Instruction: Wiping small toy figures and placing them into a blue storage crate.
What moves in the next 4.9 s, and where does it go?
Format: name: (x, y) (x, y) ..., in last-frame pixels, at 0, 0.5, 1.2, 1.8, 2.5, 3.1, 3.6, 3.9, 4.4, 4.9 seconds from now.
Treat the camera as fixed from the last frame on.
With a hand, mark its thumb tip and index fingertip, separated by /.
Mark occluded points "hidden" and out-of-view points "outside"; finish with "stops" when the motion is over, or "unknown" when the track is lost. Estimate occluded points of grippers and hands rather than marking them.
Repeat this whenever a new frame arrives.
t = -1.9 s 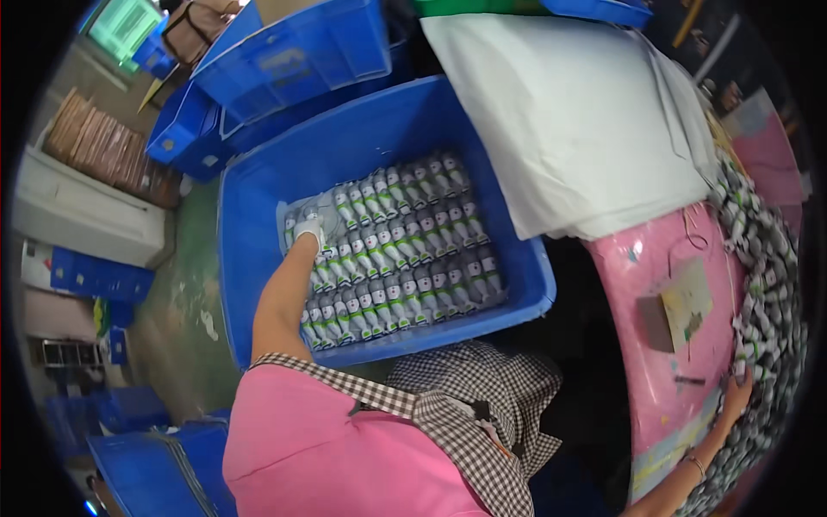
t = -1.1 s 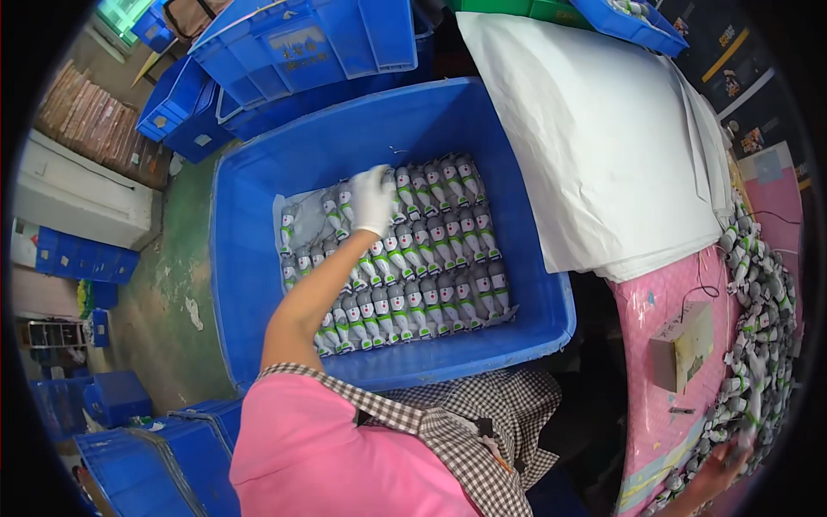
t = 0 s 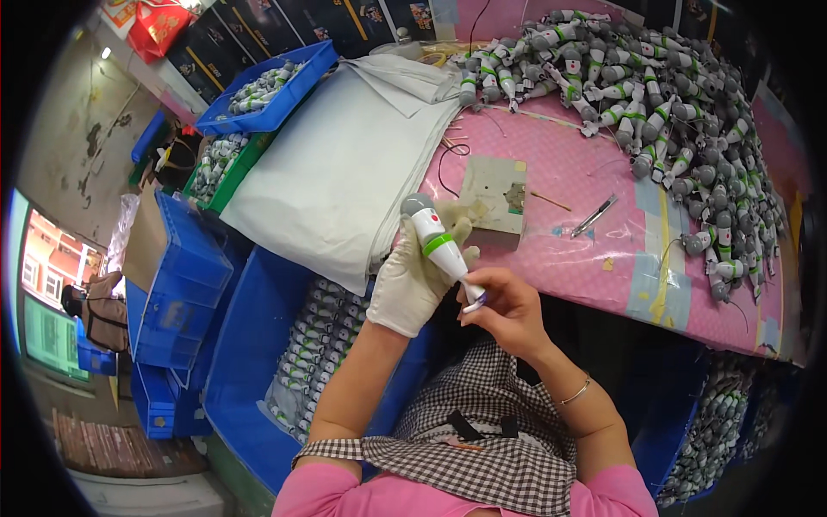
white and grey toy arm with green band: (437, 242) (437, 274) (457, 305) (483, 248) (393, 274) (289, 410) (289, 394) (273, 394) hidden hidden
white and grey toy arm with green band: hidden hidden hidden hidden hidden hidden hidden hidden (497, 191) (462, 218)
left hand: (394, 220)/(434, 201) (412, 239)/(455, 227) (462, 279)/(476, 281) (480, 219)/(495, 229) (403, 254)/(403, 243) (295, 403)/(292, 410) (283, 385)/(288, 396) (267, 391)/(269, 397) (428, 232)/(445, 217) (424, 201)/(450, 178)
right hand: (477, 314)/(475, 262) (451, 346)/(426, 332) (533, 229)/(516, 224) (529, 202)/(525, 214) (583, 156)/(574, 167) (672, 112)/(664, 103) unknown

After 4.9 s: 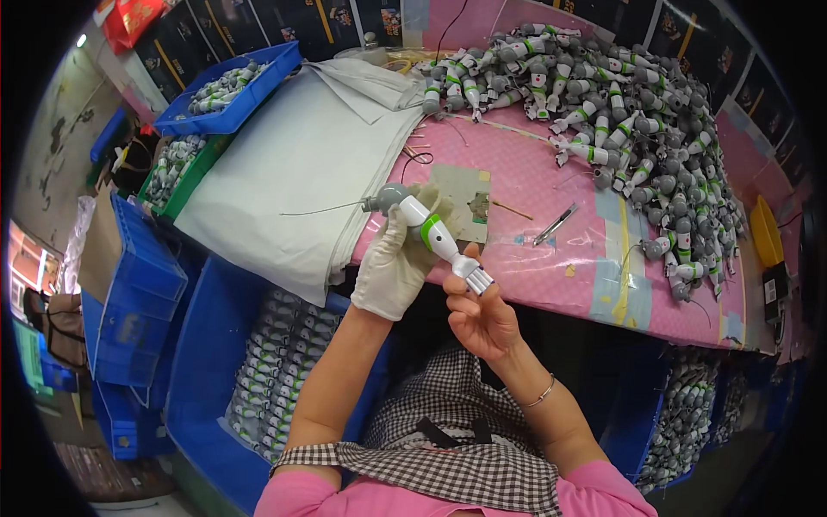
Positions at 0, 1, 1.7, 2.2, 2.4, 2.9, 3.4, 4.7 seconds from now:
white and grey toy arm with green band: (428, 227) (467, 298) (462, 253) (462, 247) (449, 260) (240, 399) (242, 425) (242, 418)
left hand: (390, 210)/(415, 187) (418, 252)/(475, 273) (459, 238)/(464, 240) (466, 232)/(473, 233) (450, 253)/(455, 247) (250, 393)/(246, 401) (247, 418)/(248, 431) (249, 410)/(248, 421)
right hand: (504, 284)/(467, 245) (521, 215)/(505, 206) (495, 216)/(495, 211) (490, 213)/(498, 220) (512, 185)/(512, 197) (606, 148)/(608, 135) (609, 141)/(623, 139) (638, 168)/(657, 174)

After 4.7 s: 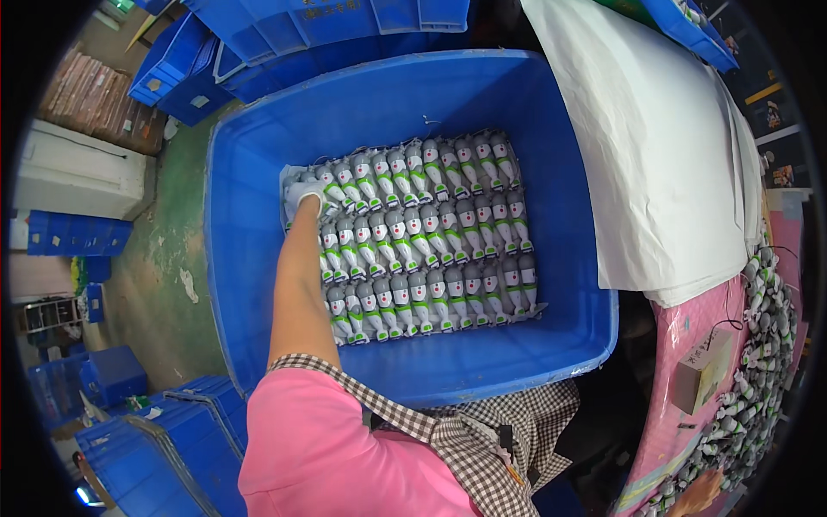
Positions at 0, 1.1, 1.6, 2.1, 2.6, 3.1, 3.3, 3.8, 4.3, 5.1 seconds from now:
white and grey toy arm with green band: hidden hidden hidden (715, 480) (676, 350) (693, 399) (684, 399) (637, 434) (684, 400) (687, 400)
left hand: (321, 182)/(305, 187) (321, 183)/(308, 185) (330, 195)/(308, 176) (422, 191)/(415, 175) (704, 315)/(699, 293) (722, 373)/(718, 369) (714, 356)/(707, 377) (669, 422)/(648, 424) (699, 403)/(692, 395) (705, 404)/(698, 401)
right hand: (718, 465)/(713, 476) (709, 470)/(714, 472) (705, 470)/(711, 470) (720, 468)/(724, 468) (651, 390)/(681, 379) (637, 432)/(665, 432) (636, 439)/(657, 437) (690, 431)/(690, 415) (698, 395)/(698, 387) (702, 396)/(699, 395)

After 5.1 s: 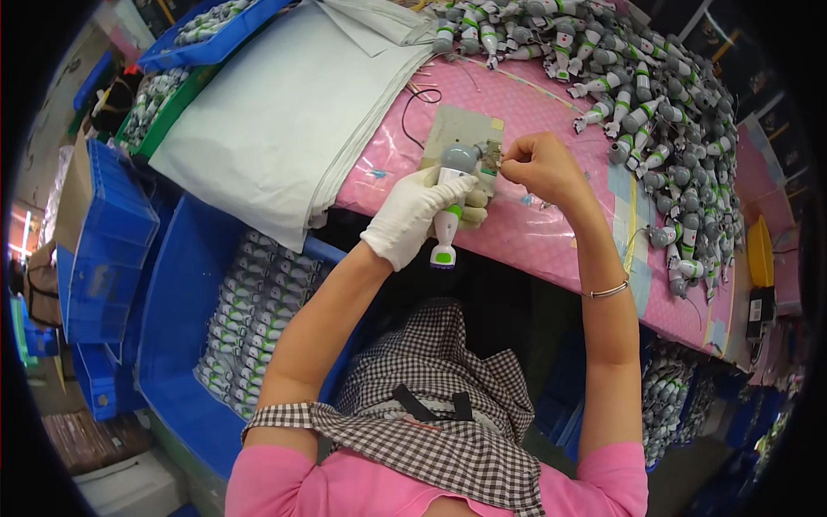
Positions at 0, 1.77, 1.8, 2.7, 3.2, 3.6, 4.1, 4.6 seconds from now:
left hand: (472, 177)/(479, 182) (228, 343)/(215, 351) (228, 343)/(215, 351) (236, 316)/(226, 313) (245, 303)/(238, 297) (258, 298)/(247, 288) (260, 291)/(259, 288) (261, 300)/(257, 292)
right hand: (507, 164)/(511, 167) (549, 195)/(544, 191) (547, 196)/(543, 191) (550, 205)/(544, 193) (548, 213)/(541, 200) (548, 218)/(540, 206) (537, 219)/(529, 208) (501, 221)/(495, 214)

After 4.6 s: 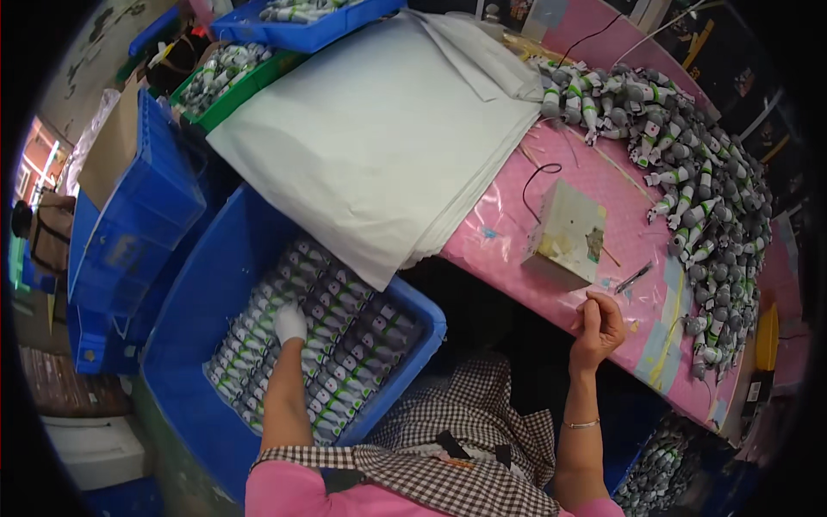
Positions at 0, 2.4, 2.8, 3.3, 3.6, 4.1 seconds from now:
thin white paper sheet: (372, 142) (381, 148) (370, 156) (369, 159) (369, 157) (358, 154)
left hand: (299, 308)/(295, 298) (382, 195)/(373, 168) (318, 219)/(314, 203) (324, 273)/(320, 259) (350, 284)/(352, 280) (436, 215)/(422, 205)
right hand: (590, 300)/(586, 293) (402, 264)/(397, 262) (409, 266)/(395, 261) (403, 259)/(397, 257) (400, 254)/(396, 250) (411, 97)/(414, 100)

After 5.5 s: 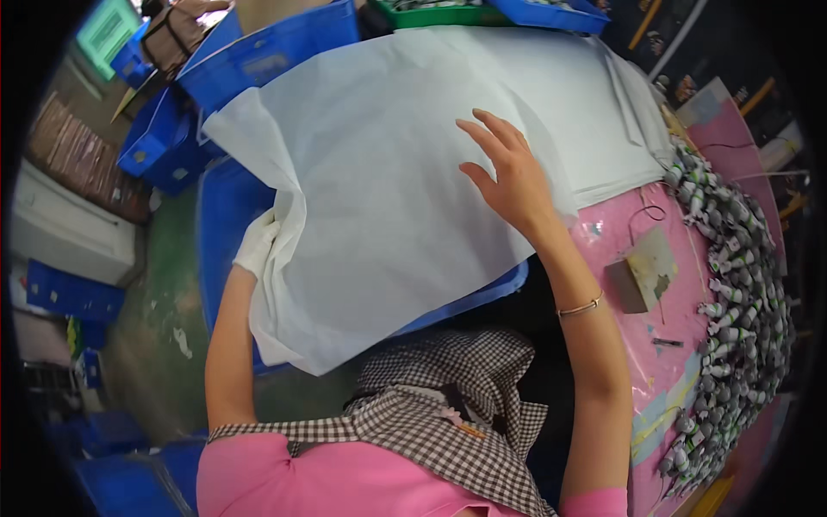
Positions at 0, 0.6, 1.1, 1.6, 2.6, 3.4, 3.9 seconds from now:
thin white paper sheet: (394, 194) (340, 230) (353, 235) (357, 241) (363, 236) (362, 247) (366, 251)
left hand: (285, 222)/(293, 212) (295, 276)/(292, 273) (277, 221)/(265, 207) (433, 202)/(423, 181) (437, 255)/(436, 252) (400, 169)/(396, 170) (391, 182)/(390, 175)
right hand: (470, 167)/(465, 121) (411, 260)/(430, 222) (444, 274)/(452, 260) (449, 289)/(445, 264) (476, 261)/(476, 253) stops

